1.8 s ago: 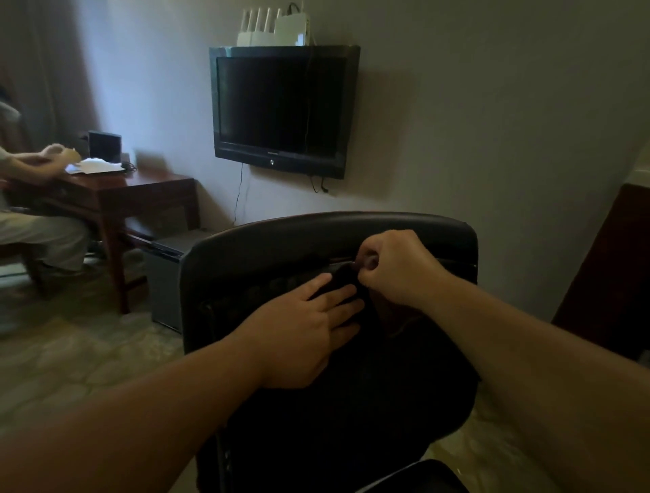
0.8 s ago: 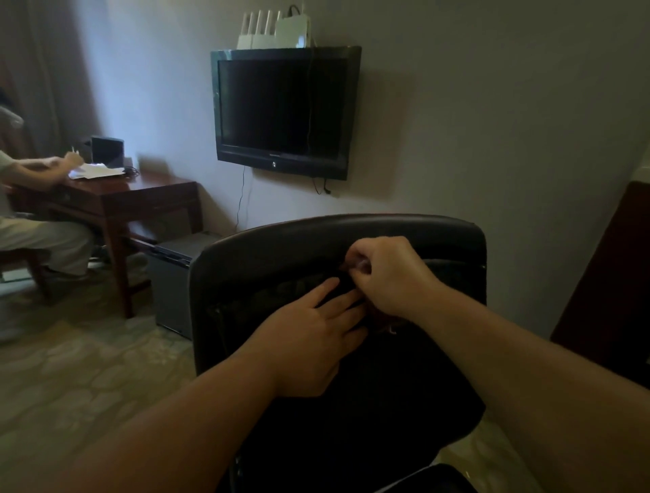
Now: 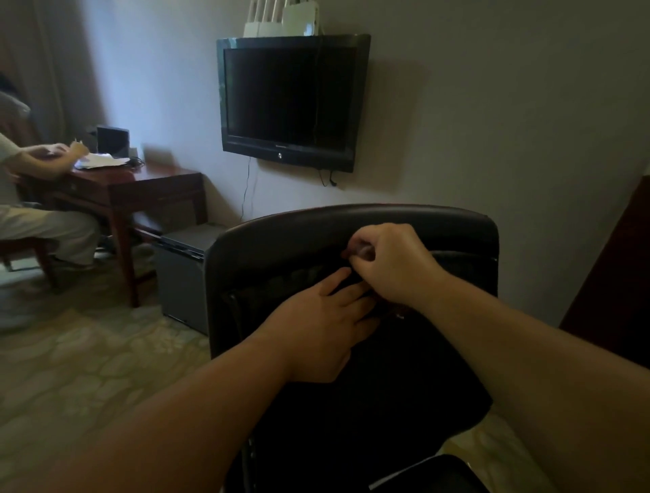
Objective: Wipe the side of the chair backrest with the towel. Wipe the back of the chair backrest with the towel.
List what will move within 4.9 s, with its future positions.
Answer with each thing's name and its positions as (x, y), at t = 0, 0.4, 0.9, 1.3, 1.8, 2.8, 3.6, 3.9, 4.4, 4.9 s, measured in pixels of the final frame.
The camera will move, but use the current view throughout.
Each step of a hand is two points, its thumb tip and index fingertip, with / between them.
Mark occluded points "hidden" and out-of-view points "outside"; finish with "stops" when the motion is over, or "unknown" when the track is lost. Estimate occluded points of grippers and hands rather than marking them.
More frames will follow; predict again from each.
black leather swivel chair: (366, 386) (367, 398) outside outside (361, 467) outside outside outside outside outside
small mauve towel: (390, 303) (391, 314) (354, 454) outside outside outside outside outside outside outside
left hand: (361, 343)/(388, 307) (368, 350)/(378, 331) (167, 457)/(150, 433) (171, 453)/(172, 416) (164, 416)/(222, 456) outside outside outside outside outside
right hand: (350, 254)/(341, 252) (372, 266)/(369, 260) (336, 377)/(334, 364) (291, 475)/(280, 468) outside outside outside outside outside outside

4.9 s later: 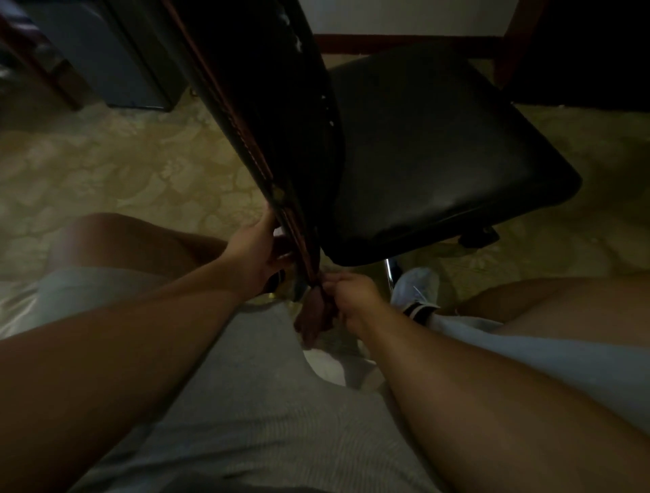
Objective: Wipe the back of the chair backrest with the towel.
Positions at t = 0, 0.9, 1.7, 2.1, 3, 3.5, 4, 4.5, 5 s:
black leather swivel chair: (325, 127) (328, 131) (332, 130) (334, 132) (337, 135) (338, 130) (338, 129) (334, 122) (335, 124)
small mauve towel: (315, 313) (309, 299) (310, 294) (311, 293) (312, 292) (316, 287) (315, 287) (315, 282) (313, 279)
right hand: (325, 291)/(318, 283) (321, 289)/(313, 270) (318, 270)/(312, 269) (321, 275)/(315, 271) (316, 273)/(315, 262) (320, 270)/(323, 257) (318, 271)/(322, 262) (309, 270)/(315, 260) (312, 262)/(318, 252)

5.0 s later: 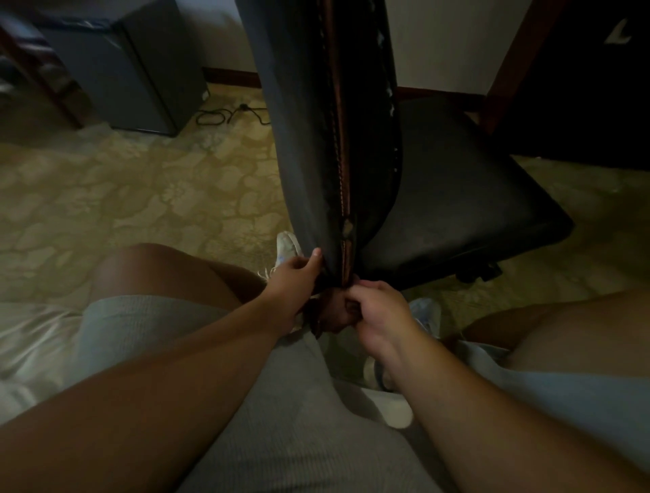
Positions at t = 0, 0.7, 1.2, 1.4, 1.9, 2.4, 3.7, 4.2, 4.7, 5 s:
black leather swivel chair: (363, 168) (365, 163) (371, 164) (375, 166) (377, 164) (378, 164) stops
small mauve towel: (335, 310) (338, 315) (346, 314) (356, 316) (357, 317) (359, 315) (351, 308) (350, 321) (349, 327) (359, 331)
left hand: (321, 245)/(325, 262) (324, 248)/(330, 266) (329, 253)/(333, 268) (336, 256)/(338, 270) (342, 260)/(347, 274) (346, 260)/(352, 277) (350, 256)/(345, 274) (350, 261)/(345, 276) (350, 260)/(345, 275) (355, 262)/(352, 278)
right hand: (336, 294)/(339, 284) (349, 291)/(351, 283) (352, 291)/(349, 283) (365, 293)/(362, 286) (364, 293)/(366, 287) (366, 291)/(366, 287) (366, 285)/(365, 285) (374, 275)/(368, 282) (370, 274)/(354, 286) (389, 284)/(375, 287)

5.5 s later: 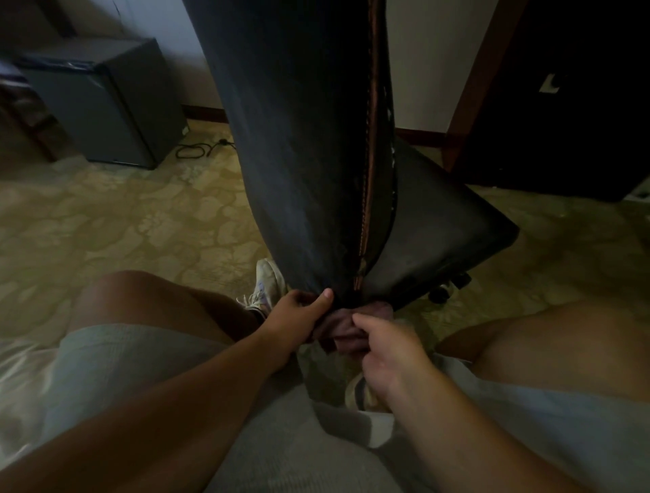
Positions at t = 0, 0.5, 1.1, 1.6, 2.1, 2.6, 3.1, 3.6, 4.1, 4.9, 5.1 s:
black leather swivel chair: (347, 193) (347, 193) (347, 195) (348, 192) (347, 191) (345, 185) (344, 182) (342, 180) (343, 178) (345, 160) (344, 156)
small mauve towel: (347, 326) (351, 310) (352, 306) (351, 298) (353, 293) (352, 279) (351, 277) (353, 272) (354, 262) (355, 253) (353, 248)
left hand: (335, 287)/(326, 300) (340, 280)/(331, 298) (336, 275)/(336, 297) (336, 280)/(340, 294) (333, 289)/(335, 299) (337, 242)/(333, 262) (337, 245)/(335, 262) (337, 242)/(333, 266) (333, 242)/(333, 262) (329, 202)/(318, 214) (329, 201)/(321, 209)
right hand: (351, 319)/(346, 316) (356, 298)/(352, 293) (358, 292)/(356, 283) (357, 286)/(353, 277) (363, 278)/(360, 269) (365, 257)/(358, 251) (363, 254)/(355, 248) (363, 248)/(358, 239) (361, 236)/(356, 225) (364, 228)/(353, 220) (362, 222)/(354, 209)

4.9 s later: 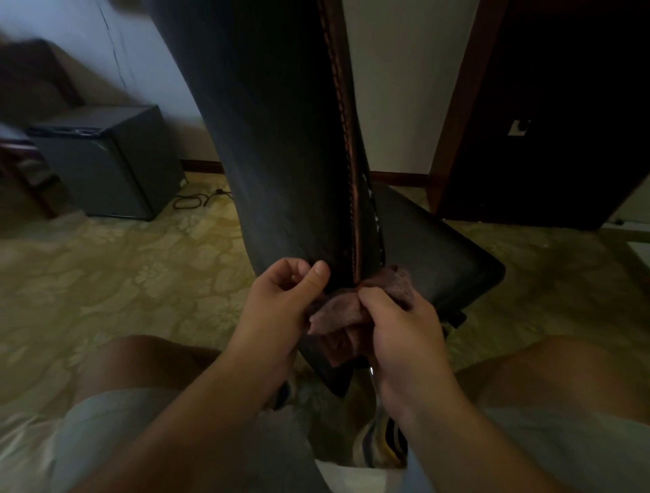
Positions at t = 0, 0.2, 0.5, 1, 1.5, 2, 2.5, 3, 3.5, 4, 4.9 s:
black leather swivel chair: (337, 232) (336, 228) (336, 223) (331, 212) (333, 210) (332, 209) (331, 214) (328, 218) (326, 214) (322, 214) (326, 201)
small mauve towel: (351, 313) (349, 309) (350, 307) (352, 304) (359, 303) (346, 302) (346, 307) (345, 298) (344, 288) (336, 282) (343, 268)
left hand: (325, 270)/(316, 279) (325, 269)/(318, 275) (327, 265)/(320, 276) (323, 258)/(325, 267) (321, 261)/(319, 268) (324, 255)/(319, 267) (322, 252)/(316, 265) (332, 248)/(313, 264) (309, 217)/(317, 244) (287, 194)/(290, 219) (324, 202)/(306, 211)
right hand: (358, 289)/(347, 283) (355, 285)/(347, 274) (357, 281)/(355, 270) (355, 286)/(350, 265) (341, 293)/(338, 288) (352, 279)/(336, 295) (349, 283)/(331, 294) (350, 265)/(337, 288) (348, 251)/(330, 266) (345, 245)/(322, 264) (349, 223)/(328, 227)

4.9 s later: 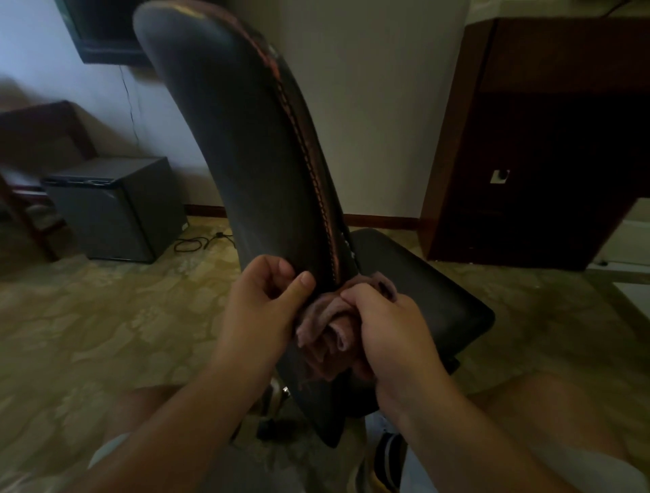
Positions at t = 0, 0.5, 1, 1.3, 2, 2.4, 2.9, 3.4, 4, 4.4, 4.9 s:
black leather swivel chair: (320, 269) (319, 270) (325, 272) (324, 272) (320, 273) (314, 267) (313, 261) (313, 264) (307, 265) (298, 264) (300, 263)
small mauve towel: (335, 326) (343, 319) (345, 316) (347, 314) (345, 301) (330, 282) (327, 278) (328, 267) (328, 255) (332, 242) (338, 237)
left hand: (318, 272)/(303, 277) (312, 269)/(306, 270) (321, 251)/(309, 268) (314, 258)/(308, 269) (321, 256)/(300, 257) (309, 227)/(296, 242) (315, 191)/(298, 235) (305, 189)/(293, 229) (301, 188)/(295, 230) (305, 158)/(311, 233) (303, 164)/(281, 229)
right hand: (340, 287)/(322, 291) (345, 281)/(328, 284) (350, 272)/(333, 286) (351, 268)/(333, 279) (344, 258)/(331, 272) (334, 243)/(319, 259) (334, 240)/(315, 254) (332, 221)/(315, 239) (329, 214)/(315, 233) (330, 193)/(320, 217) (336, 183)/(327, 209)

